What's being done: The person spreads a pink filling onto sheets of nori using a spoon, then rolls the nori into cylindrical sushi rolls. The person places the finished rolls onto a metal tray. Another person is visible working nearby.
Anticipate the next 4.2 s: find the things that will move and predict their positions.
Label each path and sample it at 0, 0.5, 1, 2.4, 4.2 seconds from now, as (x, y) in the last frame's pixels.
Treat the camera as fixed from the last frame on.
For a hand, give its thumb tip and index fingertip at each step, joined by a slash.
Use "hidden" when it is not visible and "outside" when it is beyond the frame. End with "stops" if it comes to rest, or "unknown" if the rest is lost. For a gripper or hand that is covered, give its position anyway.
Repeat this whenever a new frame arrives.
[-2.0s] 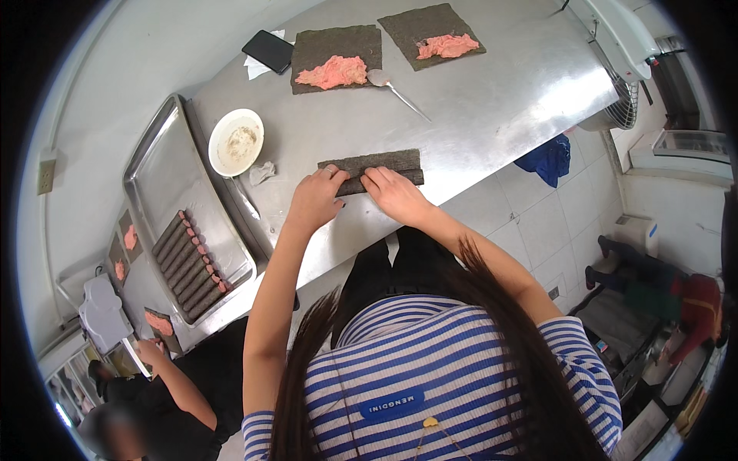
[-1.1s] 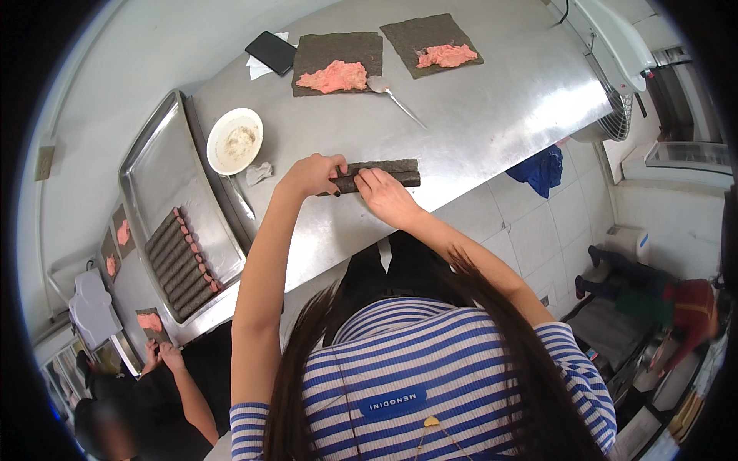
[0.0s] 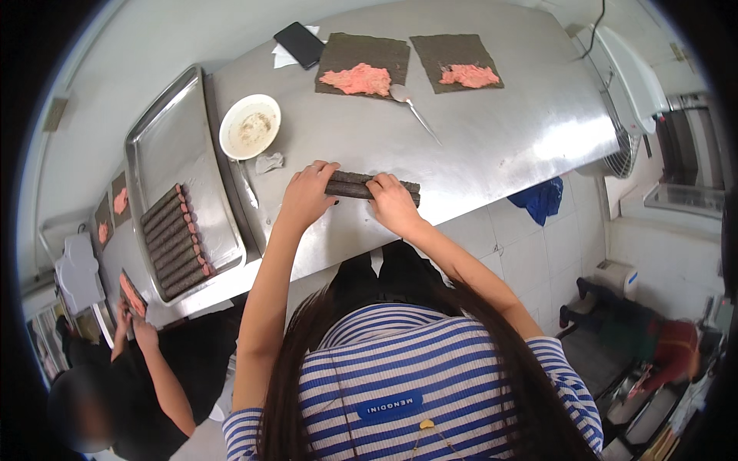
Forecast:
nori roll with pink filling: (364, 187) (317, 190) (327, 193) (329, 193) (334, 194)
left hand: (333, 197)/(337, 171) (328, 219)/(322, 192) stops
right hand: (377, 199)/(371, 187) (335, 198)/(325, 183) (299, 131)/(275, 131) (280, 151)/(268, 138) (415, 193)/(382, 191)

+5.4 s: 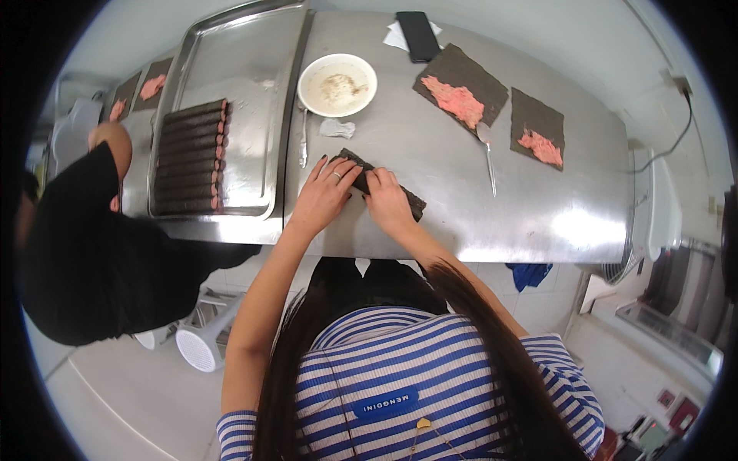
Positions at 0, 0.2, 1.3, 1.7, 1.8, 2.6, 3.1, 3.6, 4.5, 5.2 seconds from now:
nori roll with pink filling: (376, 183) (376, 194) (386, 202) (390, 209) (388, 207) (380, 207) (381, 209) stops
metal spoon: (488, 154) (488, 154) (488, 154) (488, 154) (488, 154) (488, 154) (485, 151) (482, 179) (462, 234) (457, 232)
left hand: (346, 194)/(358, 169) (345, 202)/(354, 187) (347, 200)/(355, 189) (351, 204)/(362, 193) (352, 203)/(364, 190) (343, 203)/(350, 195) (396, 222)/(408, 207) (402, 224)/(411, 207) (400, 219)/(409, 206) (406, 222)/(411, 209)
right hand: (366, 195)/(368, 175) (369, 205)/(367, 189) (396, 217)/(399, 200) (416, 227)/(421, 208) (398, 224)/(400, 203) (411, 224)/(412, 207) (464, 179)/(477, 166) (488, 189)/(488, 186) (466, 237)/(464, 234) (461, 229)/(462, 228)

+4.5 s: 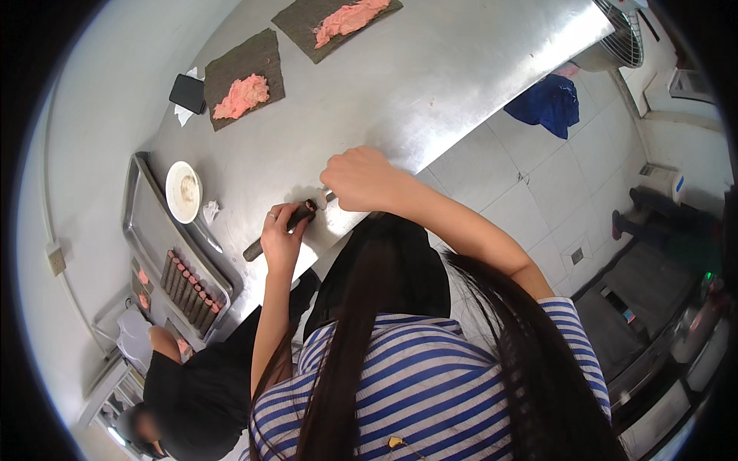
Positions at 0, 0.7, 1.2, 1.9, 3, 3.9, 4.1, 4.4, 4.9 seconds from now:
nori roll with pink filling: (280, 229) (281, 230) (282, 232) (290, 219) (289, 218) (292, 216) (291, 216) (287, 221) (284, 225)
metal spoon: (330, 197) (318, 204) (277, 160) (237, 237) (240, 234) (245, 232) (243, 233) (237, 227) (242, 240)
left hand: (304, 219)/(297, 206) (309, 218)/(301, 206) (316, 217)/(305, 203) (311, 214)/(290, 208) (312, 214)/(291, 209) (313, 214)/(293, 206) (313, 214)/(292, 207) (310, 220)/(286, 209) (299, 223)/(283, 212)
right hand: (350, 188)/(345, 187) (331, 191)/(332, 189) (296, 147)/(289, 150) (222, 223)/(235, 228) (222, 222)/(236, 222) (229, 222)/(243, 225) (227, 222)/(240, 224) (223, 217)/(235, 218) (230, 229)/(237, 234)

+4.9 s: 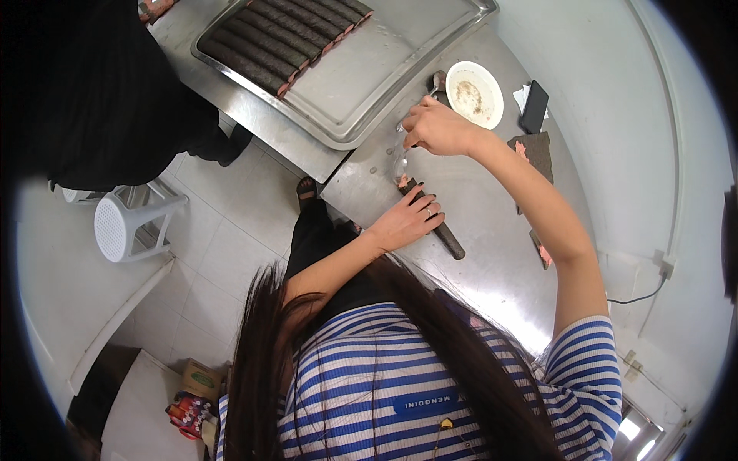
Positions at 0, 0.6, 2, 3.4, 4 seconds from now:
metal spoon: (405, 157) (402, 156) (477, 194) (455, 274) (441, 260)
left hand: (427, 228)/(440, 215) (428, 223)/(439, 215) (456, 272)/(476, 254) (483, 242)/(487, 234) (433, 241)/(456, 231)
right hand: (418, 142)/(408, 147) (418, 144)/(403, 150) (497, 198)/(483, 191) (449, 291)/(451, 278) (419, 275)/(433, 266)

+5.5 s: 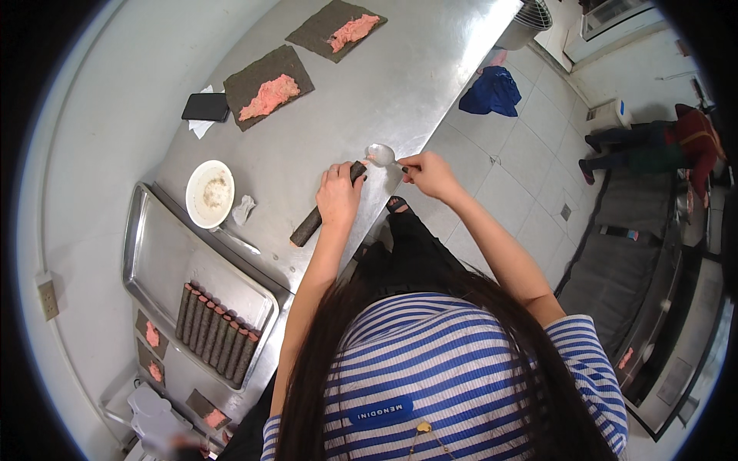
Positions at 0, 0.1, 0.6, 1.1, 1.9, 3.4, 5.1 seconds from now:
metal spoon: (395, 163) (395, 159) (375, 167) (382, 163) (390, 161) hidden (370, 156)
left hand: (361, 177)/(349, 165) (360, 178)/(348, 165) (359, 178)/(347, 167) (361, 177)/(348, 168) (350, 189)/(341, 172) (346, 193)/(338, 178) (348, 193)/(340, 178)
right hand: (410, 171)/(398, 162) (410, 170)/(394, 162) (391, 187)/(391, 179) (399, 187)/(395, 174) (419, 177)/(402, 164) (361, 154)/(362, 153) (391, 154)/(389, 154)

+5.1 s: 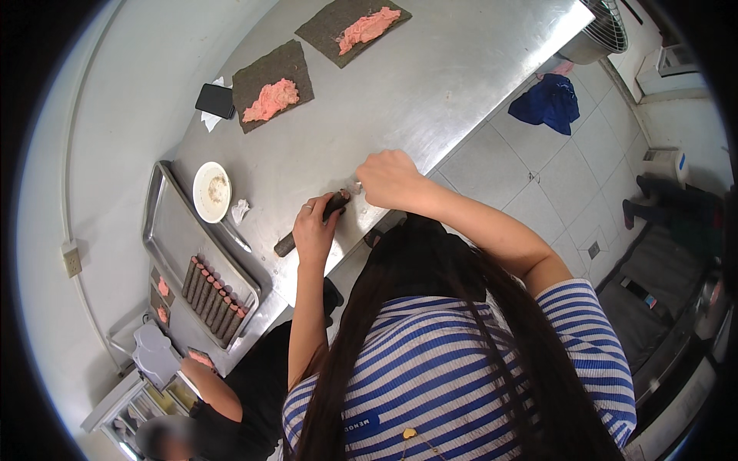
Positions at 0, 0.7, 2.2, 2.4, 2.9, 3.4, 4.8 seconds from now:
nori roll with pink filling: (311, 224) (314, 222) (329, 201) stops
metal spoon: (356, 184) (302, 162) (277, 225) (272, 235) (276, 249) (278, 248) (279, 257)
right hand: (378, 186)/(378, 185) (324, 147)/(314, 153) (269, 217)/(265, 215) (261, 226)/(262, 224) (263, 244)/(266, 240) (266, 240)/(267, 236) (265, 245)/(266, 242)

